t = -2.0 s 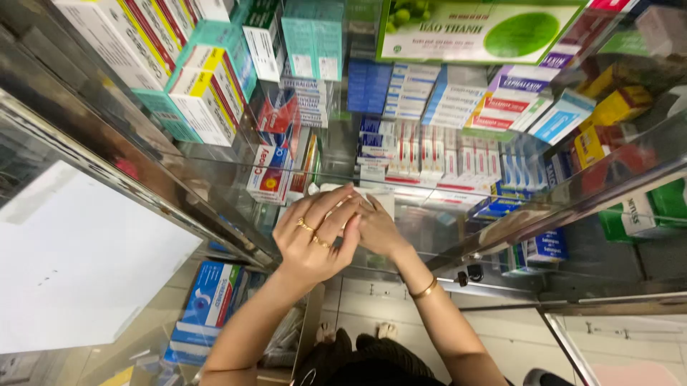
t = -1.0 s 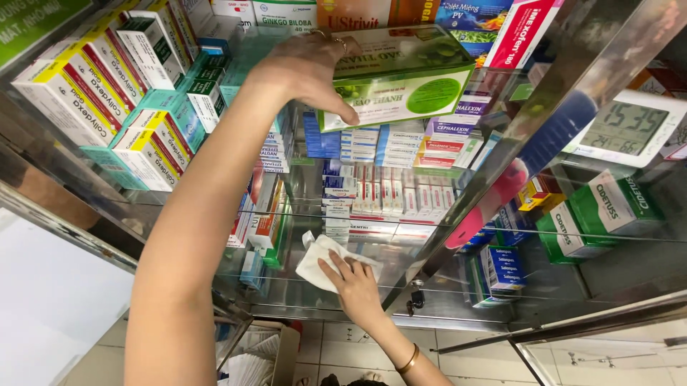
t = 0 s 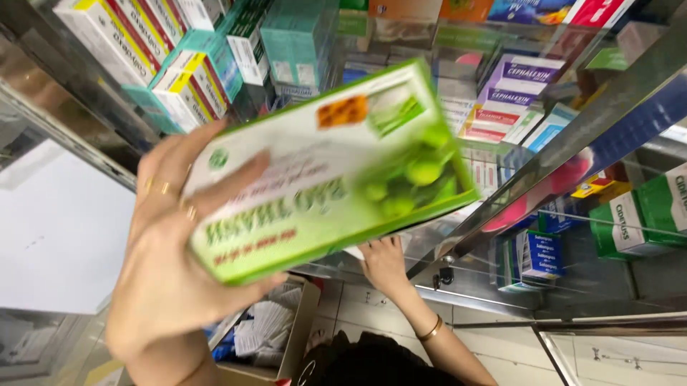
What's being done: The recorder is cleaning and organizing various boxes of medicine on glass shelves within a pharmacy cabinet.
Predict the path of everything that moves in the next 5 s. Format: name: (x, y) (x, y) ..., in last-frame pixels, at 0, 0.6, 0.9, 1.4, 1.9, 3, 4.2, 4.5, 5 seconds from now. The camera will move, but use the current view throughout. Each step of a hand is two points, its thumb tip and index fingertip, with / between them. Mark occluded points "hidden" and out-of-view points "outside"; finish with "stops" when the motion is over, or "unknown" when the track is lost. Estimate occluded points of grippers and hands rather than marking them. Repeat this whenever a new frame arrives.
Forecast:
white wiping cloth: (360, 251) (369, 219) (363, 217) (368, 212) (371, 219) (372, 216) (382, 227) (369, 221) (364, 220)
green and white Bao Thanh box: (327, 174) (296, 332) (325, 259) (326, 234) (315, 228) stops
wrapped teal multipack of boxes: (301, 45) (301, 45) (301, 45) (301, 45) hidden (283, 309) (438, 171) (431, 172) (431, 172)
left hand: (277, 277)/(268, 164) (267, 367)/(270, 312) (334, 289)/(313, 264) (346, 273)/(317, 242) (337, 50)/(297, 22) (261, 327)/(261, 298) (420, 191)/(418, 150) (383, 297)/(396, 274) (280, 22)/(269, 3)
right hand: (363, 261)/(357, 240) (383, 234)/(385, 224) (375, 235)/(377, 225) (381, 228)/(381, 219) (367, 238)/(366, 209) (365, 237)/(366, 209) (366, 241)/(365, 214) (361, 245)/(363, 214) (361, 241)/(359, 213)

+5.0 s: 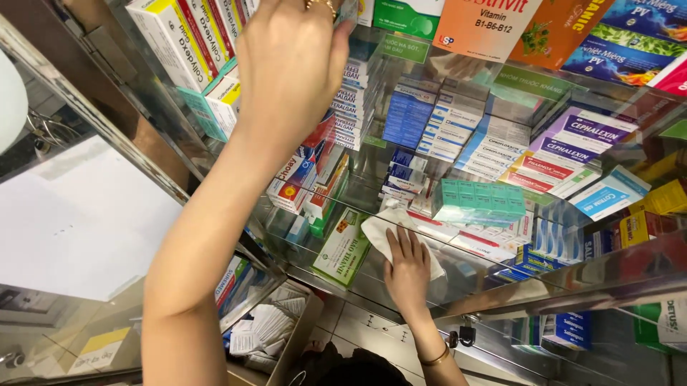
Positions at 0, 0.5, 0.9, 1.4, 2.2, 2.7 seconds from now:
bunch of small dark green and white boxes: (302, 55) (291, 46) (303, 44) (305, 25) (320, 26) (601, 46)
left hand: (348, 33)/(340, 11) (317, 37)/(307, 21) (321, 50)/(313, 27) (319, 35)/(311, 8) (340, 47)/(345, 11) (598, 56)/(625, 35)

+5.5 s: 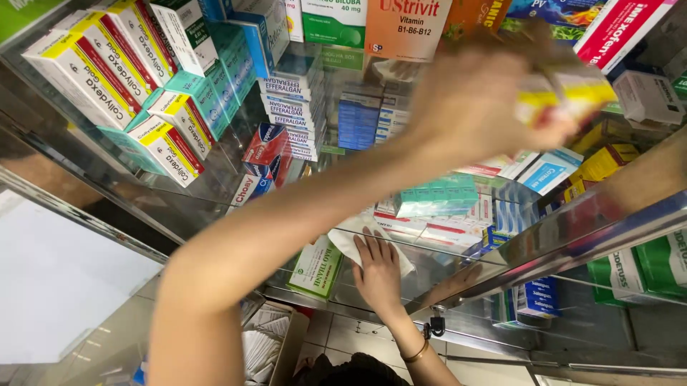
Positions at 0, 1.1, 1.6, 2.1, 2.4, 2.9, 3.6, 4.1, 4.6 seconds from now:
bunch of yellow and white Collydexa boxes: (564, 91) (565, 171) stops
green-topped white box and Collydexa box bunch: (188, 38) hidden hidden hidden (497, 90) (559, 148) (508, 165) stops
pair of yellow and white Collydexa boxes: (91, 73) (91, 73) (91, 73) (91, 73) (91, 73) (91, 73) (31, 68) (166, 55) (330, 40)

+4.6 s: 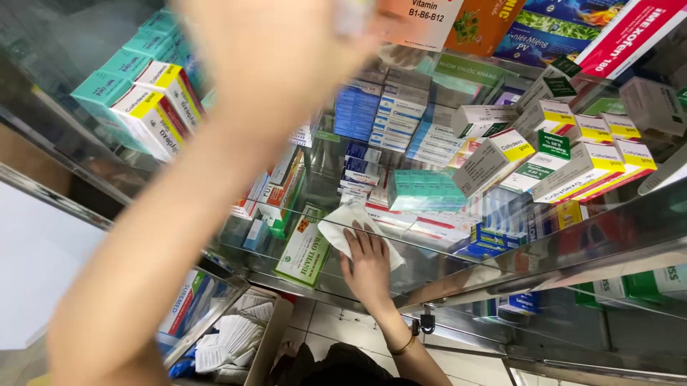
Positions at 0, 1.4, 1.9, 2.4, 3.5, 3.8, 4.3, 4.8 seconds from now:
pair of yellow and white Collydexa boxes: (349, 16) (496, 90) stops
pair of small teal boxes: hidden (355, 89) (463, 112) (468, 126) stops
bunch of small teal boxes: (222, 44) (222, 44) (222, 44) (225, 17) (248, 16) (351, 28) (494, 107) (407, 90)
small teal box: hidden hidden hidden hidden hidden (223, 89) (223, 89) (256, 59)
left hand: (366, 26)/outside (339, 122)/(371, 60) (474, 140)/(481, 30) (251, 29)/outside (259, 31)/outside (363, 45)/(329, 14) (507, 92)/(470, 47) (255, 107)/(262, 87)

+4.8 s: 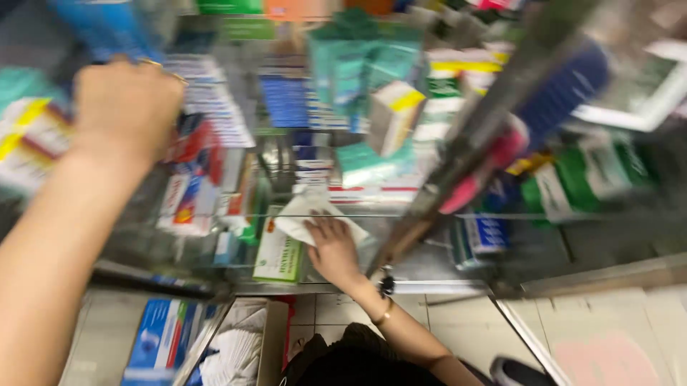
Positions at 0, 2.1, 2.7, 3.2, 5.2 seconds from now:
white wiping cloth: (317, 219) (235, 305) (242, 302) (253, 290) (259, 260)
small teal box: (150, 70) hidden (323, 50) stops
bunch of Collydexa and teal boxes: (27, 134) (27, 134) (33, 126) (37, 120) (222, 60)
left hand: (166, 117)/(167, 96) (17, 84)/outside (80, 103)/outside (54, 94)/outside outside
right hand: (312, 247)/(309, 221) (261, 302)/(247, 291) (264, 294)/(256, 287) (274, 282)/(268, 273) (279, 258)/(276, 253)

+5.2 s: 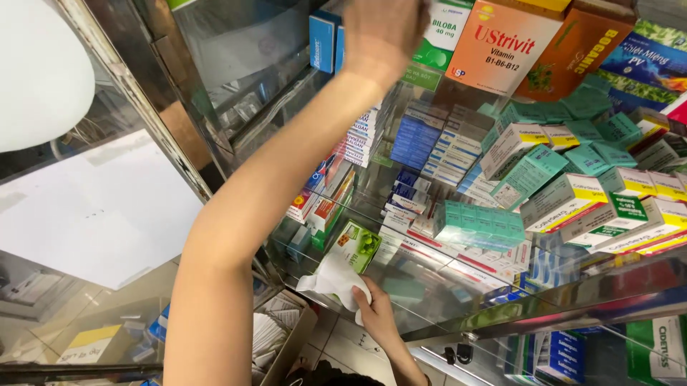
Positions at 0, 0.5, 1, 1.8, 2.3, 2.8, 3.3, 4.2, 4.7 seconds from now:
white wiping cloth: (335, 279) (344, 270) (347, 271) (353, 271) (353, 268) (355, 269) (383, 321) outside outside
bunch of blue Betaserc boxes: (331, 43) (340, 61) (397, 80) (485, 111) (485, 111) (485, 111) (485, 111) hidden hidden
white and red Piracetam box: hidden hidden hidden (352, 21) (344, 109) (333, 214) (320, 341) outside outside
left hand: (411, 8)/(408, 14) (376, 64)/(356, 10) unknown
right hand: (355, 287)/(351, 279) (364, 280)/(363, 270) (367, 275)/(366, 268) (373, 273)/(370, 267) (374, 272)/(372, 266) (375, 274)/(372, 267) (392, 342)/(385, 326) outside outside

